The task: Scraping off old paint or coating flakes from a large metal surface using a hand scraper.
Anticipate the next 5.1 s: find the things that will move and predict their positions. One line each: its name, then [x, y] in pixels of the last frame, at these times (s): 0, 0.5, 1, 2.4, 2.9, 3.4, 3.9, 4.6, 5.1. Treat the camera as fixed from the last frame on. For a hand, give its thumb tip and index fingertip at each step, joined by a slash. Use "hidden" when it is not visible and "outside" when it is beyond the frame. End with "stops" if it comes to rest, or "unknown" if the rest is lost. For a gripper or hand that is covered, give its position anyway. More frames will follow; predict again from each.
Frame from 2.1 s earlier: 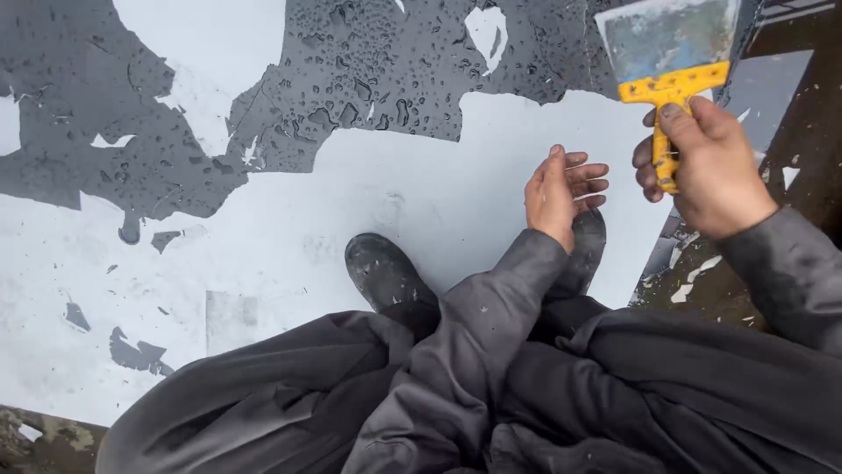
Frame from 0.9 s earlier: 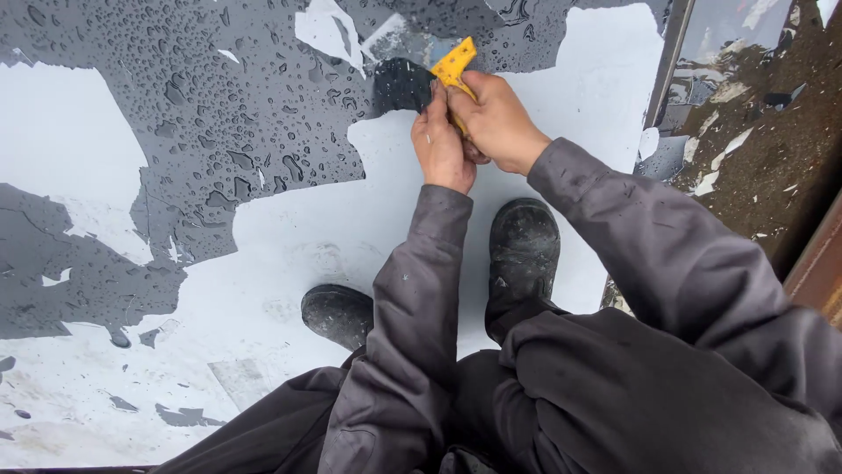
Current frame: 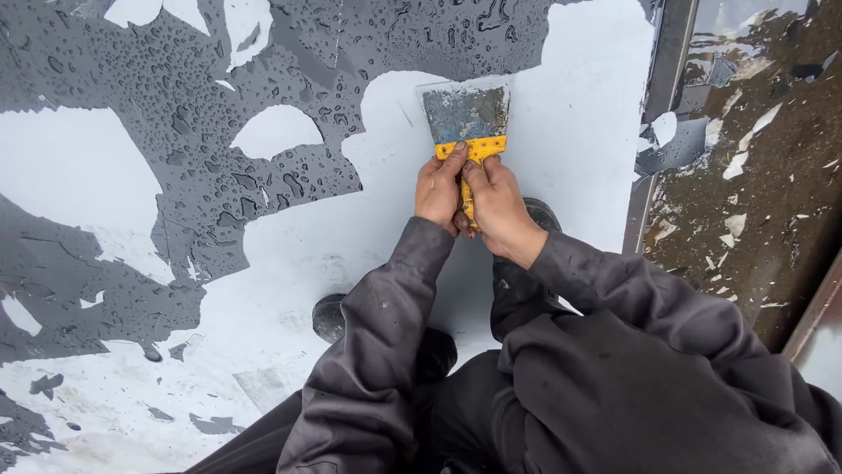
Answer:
yellow-handled metal scraper: [470, 145] [476, 114] [487, 78] [482, 77] outside [447, 42] [457, 151] [337, 161] [204, 101]
dark gray paint strip: hidden [484, 52] [491, 29] hidden hidden hidden hidden hidden hidden
wet gray paint flake: hidden hidden hidden hidden hidden hidden [338, 147] [311, 152] [178, 127]
left hand: [463, 143]/[474, 155] [468, 117]/[478, 124] [471, 93]/[493, 100] outside [366, 100]/[373, 98] [459, 105]/[473, 113] [423, 170]/[453, 168] [320, 168]/[344, 169] [182, 144]/[234, 132]
right hand: [471, 163]/[462, 169] [480, 134]/[469, 139] [495, 98]/[487, 115] [490, 89]/[479, 104] outside/[378, 1] [456, 57]/[451, 79] [459, 164]/[456, 175] [342, 182]/[344, 182] [215, 124]/[231, 132]

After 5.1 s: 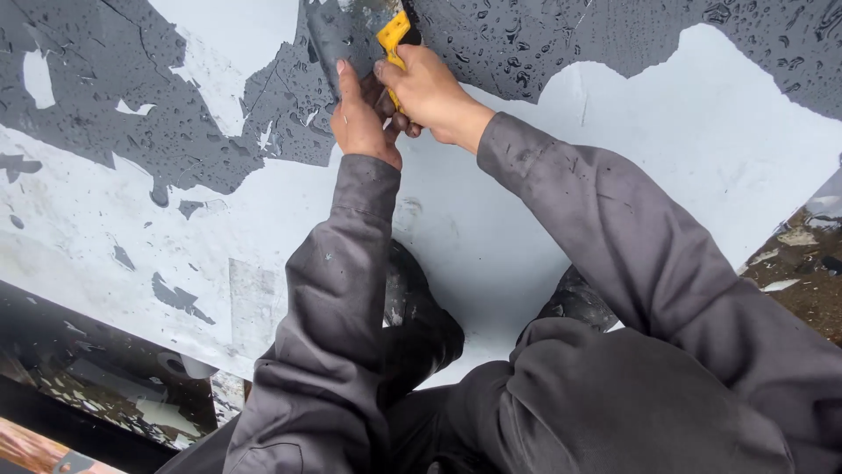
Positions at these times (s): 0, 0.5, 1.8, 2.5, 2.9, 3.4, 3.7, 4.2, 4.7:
yellow-handled metal scraper: [391, 33] [555, 103] [389, 208] [402, 109] [492, 13] [497, 58] [502, 97] [456, 154] [449, 44]
long pointed dark paint flake: hidden hidden [382, 170] [395, 86] hidden hidden hidden hidden hidden
right hand: [389, 60]/[393, 74] [560, 126]/[557, 140] [389, 222]/[386, 224] [411, 119]/[411, 134] [497, 28]/[490, 51] [507, 80]/[502, 100] [497, 110]/[497, 122] [462, 169]/[454, 180] [467, 74]/[456, 89]

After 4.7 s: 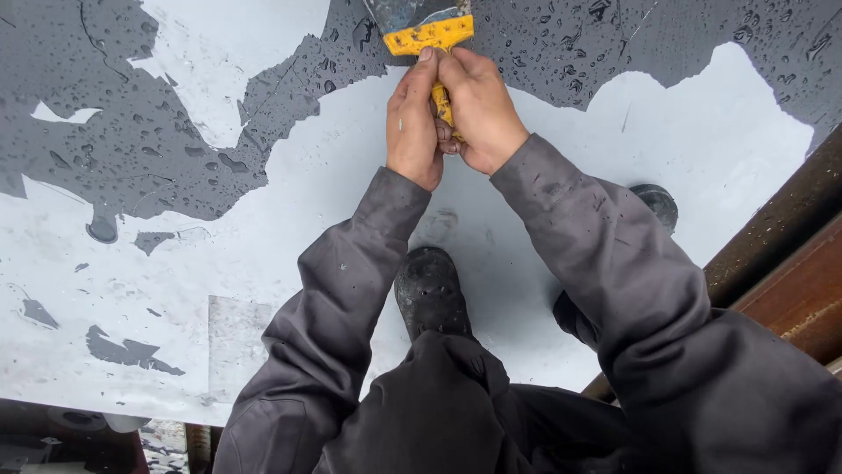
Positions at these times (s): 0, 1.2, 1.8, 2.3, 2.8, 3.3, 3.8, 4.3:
yellow-handled metal scraper: [429, 34] [445, 178] [466, 173] [449, 105] [422, 175] [400, 142] [383, 122] [394, 98]
curled dark paint flake: hidden hidden hidden hidden hidden [306, 112] [310, 116] [359, 40]
left hand: [423, 81]/[449, 89] [420, 153]/[447, 174] [436, 138]/[458, 148] [419, 76]/[441, 81] [401, 158]/[415, 171] [372, 130]/[399, 130] [359, 109]/[376, 118] [347, 144]/[371, 162]
right hand: [447, 74]/[433, 88] [441, 187]/[430, 189] [453, 175]/[441, 179] [430, 117]/[420, 126] [432, 186]/[427, 200] [403, 160]/[401, 180] [377, 142]/[377, 162] [400, 110]/[391, 133]

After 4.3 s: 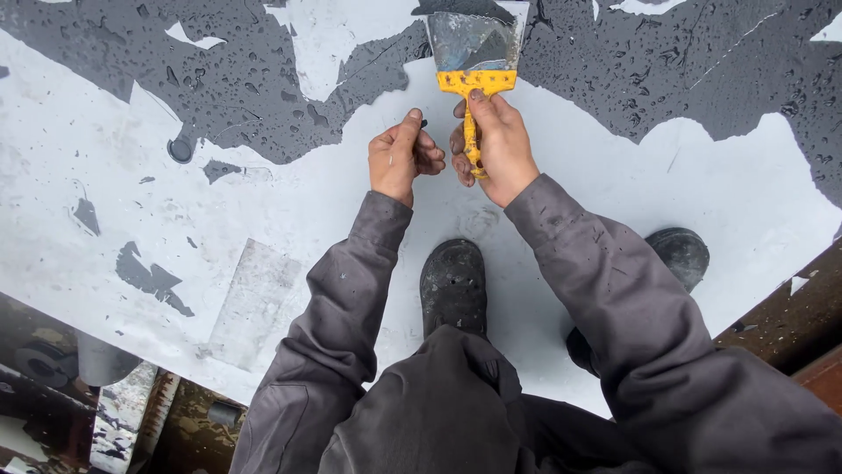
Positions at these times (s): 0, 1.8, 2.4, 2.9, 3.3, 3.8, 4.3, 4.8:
yellow-handled metal scraper: [476, 79] [444, 12] [433, 147] [443, 54] [439, 33] [449, 3] [491, 103] [467, 70]
broad gray paint flake: hidden hidden [390, 53] [428, 7] outside outside hidden hidden
left hand: [409, 113]/[426, 137] [326, 191]/[341, 186] [407, 131]/[415, 141] [417, 31]/[419, 55] [420, 8]/[421, 43] outside outside [419, 110]/[426, 114]
right hand: [479, 93]/[462, 113] outside [421, 161]/[414, 172] [427, 66]/[423, 83] [424, 56]/[419, 70] [447, 7]/[437, 27] [492, 116]/[484, 132] [456, 72]/[443, 83]

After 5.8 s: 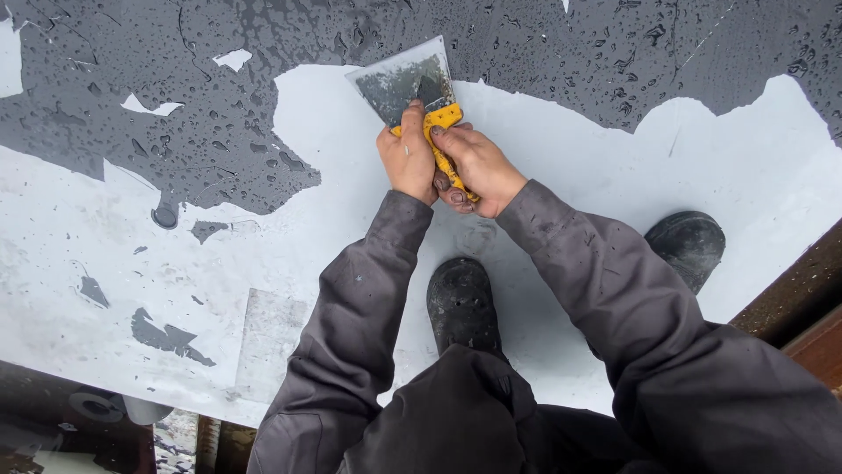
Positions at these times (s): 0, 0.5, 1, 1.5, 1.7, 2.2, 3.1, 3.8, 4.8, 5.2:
yellow-handled metal scraper: [425, 120] [410, 200] [381, 132] [423, 191] [469, 173] [473, 128] [472, 150] [481, 88] [474, 161] [508, 48]
left hand: [413, 97]/[424, 115] [393, 187]/[410, 201] [354, 111]/[367, 120] [395, 183]/[412, 191] [409, 206]/[430, 209] [426, 214]/[439, 214] [423, 201]/[435, 200] [468, 34]/[475, 49] [466, 129]/[468, 141] [497, 7]/[494, 26]
right hand: [442, 127]/[435, 146] [423, 199]/[420, 219] [383, 132]/[385, 155] [433, 211]/[429, 224] [465, 206]/[465, 206] [477, 148]/[492, 148] [467, 176]/[468, 183] [468, 83]/[449, 98] [461, 171]/[446, 182] [523, 26]/[512, 45]

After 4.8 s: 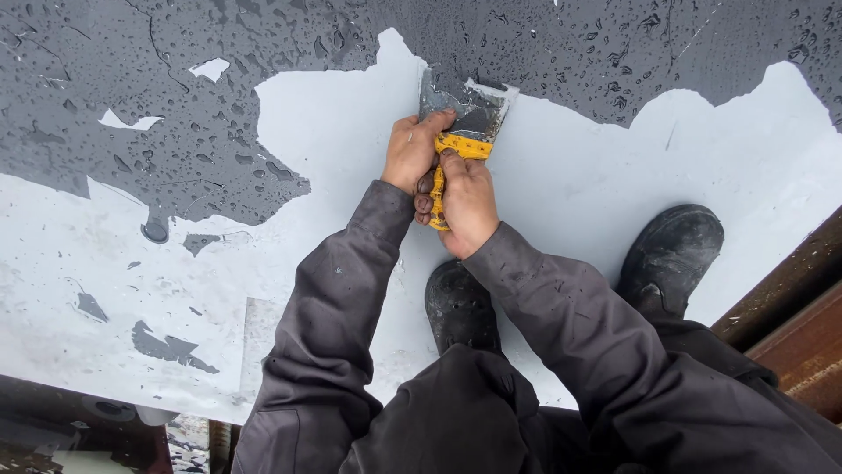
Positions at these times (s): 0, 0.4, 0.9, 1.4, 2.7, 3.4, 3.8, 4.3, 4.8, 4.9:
yellow-handled metal scraper: [460, 142] [473, 25] [459, 190] [479, 142] [528, 143] [553, 137] [504, 232] [569, 101] [532, 245] [537, 237]
left hand: [447, 112]/[452, 125] outside/[456, 9] [449, 172]/[462, 199] [472, 119]/[480, 140] [519, 126]/[531, 149] [530, 131]/[532, 162] [503, 192]/[511, 211] [558, 77]/[562, 101] [539, 221]/[560, 244] [540, 219]/[559, 242]
right hand: [449, 153]/[437, 167] outside/[476, 17] [462, 198]/[449, 210] [477, 148]/[463, 165] [528, 160]/[514, 167] [536, 162]/[522, 172] [507, 217]/[490, 225] [564, 119]/[552, 129] [538, 250]/[518, 261] [541, 249]/[522, 260]

